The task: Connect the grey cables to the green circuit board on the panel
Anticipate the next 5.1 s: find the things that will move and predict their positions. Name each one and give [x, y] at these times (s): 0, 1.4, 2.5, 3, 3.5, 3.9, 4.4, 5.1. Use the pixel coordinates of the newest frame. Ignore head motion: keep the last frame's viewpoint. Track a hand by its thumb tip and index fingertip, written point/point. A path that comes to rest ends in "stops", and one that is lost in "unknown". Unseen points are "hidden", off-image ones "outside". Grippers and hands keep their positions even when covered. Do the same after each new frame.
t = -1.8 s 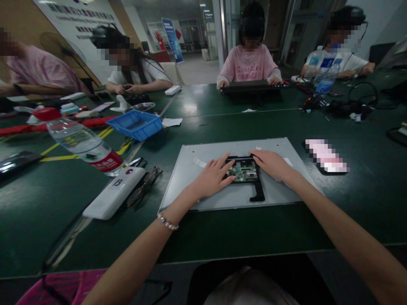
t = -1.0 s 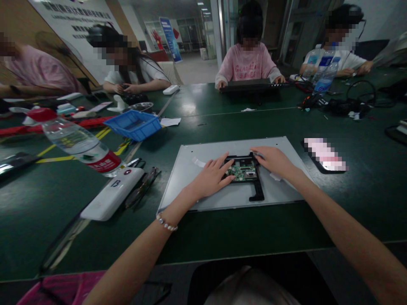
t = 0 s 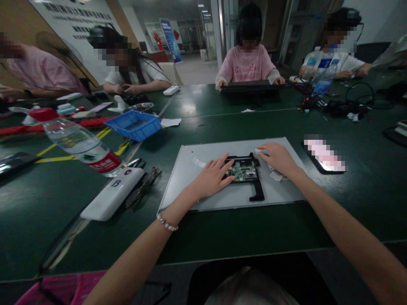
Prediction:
long white tape strip: [198, 163] [198, 163] [198, 163] [206, 165] [207, 177] [211, 182] [208, 179] [211, 182]
small white tape piece: [259, 152] hidden [244, 155] stops
left hand: [235, 178]/[235, 162] [235, 177]/[236, 162] [205, 152]/[200, 141] [197, 160]/[199, 160] [209, 171]/[210, 173] [208, 172]/[210, 173] [207, 172]/[211, 173] [210, 181]/[212, 182]
right hand: [260, 153]/[256, 150] [250, 152]/[245, 152] [249, 156]/[243, 154] [251, 156]/[246, 154] [230, 181]/[220, 177] [225, 189]/[213, 172] [219, 214]/[209, 198] [219, 214]/[210, 200]

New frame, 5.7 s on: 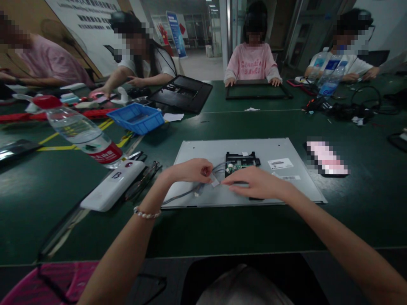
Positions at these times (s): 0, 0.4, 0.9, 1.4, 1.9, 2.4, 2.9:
long white tape strip: [214, 180] [208, 167] stops
short white tape strip: [276, 175] [275, 175] [273, 165] [264, 170] [262, 174] stops
left hand: [210, 181]/[208, 179] [220, 169]/[217, 169] [238, 184]/[251, 174] stops
right hand: [234, 189]/[223, 188] [275, 172]/[268, 169] [280, 177]/[277, 179] [267, 170]/[265, 169] [266, 177]/[264, 176] [265, 176]/[263, 176] [266, 177]/[262, 173]

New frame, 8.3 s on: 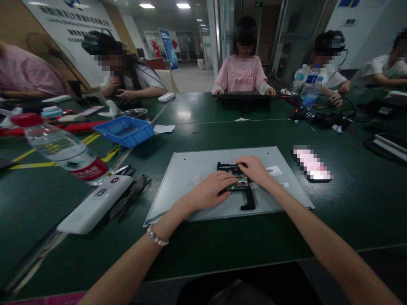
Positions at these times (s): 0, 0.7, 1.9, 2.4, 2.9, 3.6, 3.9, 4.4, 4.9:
small white tape piece: [242, 165] [252, 160] [251, 161] [251, 161] [253, 159] [246, 161] [242, 162] [237, 164] [236, 164]
short white tape strip: [254, 186] [254, 186] hidden hidden hidden hidden hidden hidden [267, 177]
right hand: [239, 165]/[233, 165] [261, 164]/[256, 162] [259, 165]/[254, 156] [253, 162]/[248, 159] [254, 160]/[249, 158] [239, 165]/[236, 167] [239, 165]/[236, 167] [241, 165]/[236, 162] [274, 187]/[272, 182]

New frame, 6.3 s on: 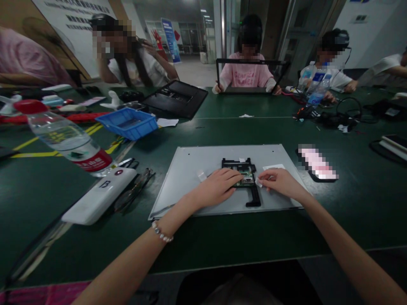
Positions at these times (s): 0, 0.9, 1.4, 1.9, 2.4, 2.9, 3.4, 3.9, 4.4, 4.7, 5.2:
long white tape strip: [202, 175] [202, 175] [202, 175] [202, 175] [202, 175] [202, 175] [202, 175] [202, 175] [207, 183] [207, 183] [208, 186]
left hand: [235, 188]/[246, 179] [236, 189]/[247, 180] [236, 189]/[247, 179] [236, 189]/[246, 179] [236, 189]/[246, 176] [236, 189]/[246, 179] [236, 190]/[246, 178] [222, 169]/[227, 159] [204, 177]/[205, 176] [203, 174]/[203, 175] [209, 180]/[207, 180]
right hand: [259, 182]/[258, 183] [261, 179]/[259, 181] [262, 178]/[260, 180] [262, 178]/[259, 177] [261, 182]/[256, 180] [261, 185]/[258, 182] [263, 181]/[259, 180] [262, 180]/[258, 176] [265, 176]/[259, 175] stops

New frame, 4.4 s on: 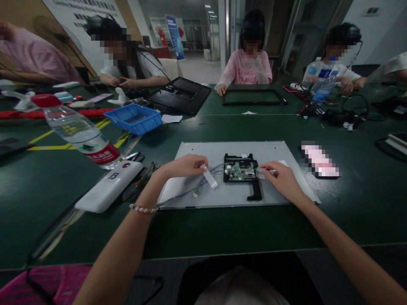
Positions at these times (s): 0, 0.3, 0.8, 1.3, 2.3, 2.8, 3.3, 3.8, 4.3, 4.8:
long white tape strip: [209, 176] [209, 176] [210, 179] [211, 180] [207, 174] [204, 166] [202, 167] [200, 161] stops
small white tape piece: [244, 156] [244, 156] [244, 156] [244, 156] [244, 156] [244, 156] [244, 156] [244, 156] [244, 156] [256, 156]
short white tape strip: [260, 173] [260, 172] [260, 172] [260, 173] [261, 173] [270, 170] [273, 171] stops
left hand: [206, 170]/[207, 170] [205, 167]/[205, 169] [211, 174]/[209, 173] [213, 180]/[210, 173] [205, 171]/[206, 166] [199, 157]/[202, 159] [205, 158]/[208, 152] [233, 185]/[241, 168] stops
right hand: [266, 171]/[260, 170] [267, 170]/[261, 169] [267, 171]/[260, 170] [265, 175]/[259, 171] [262, 179]/[257, 167] [271, 170]/[267, 167] [273, 168]/[270, 160] [253, 161]/[247, 153] [244, 156]/[240, 158] [261, 154]/[255, 154]

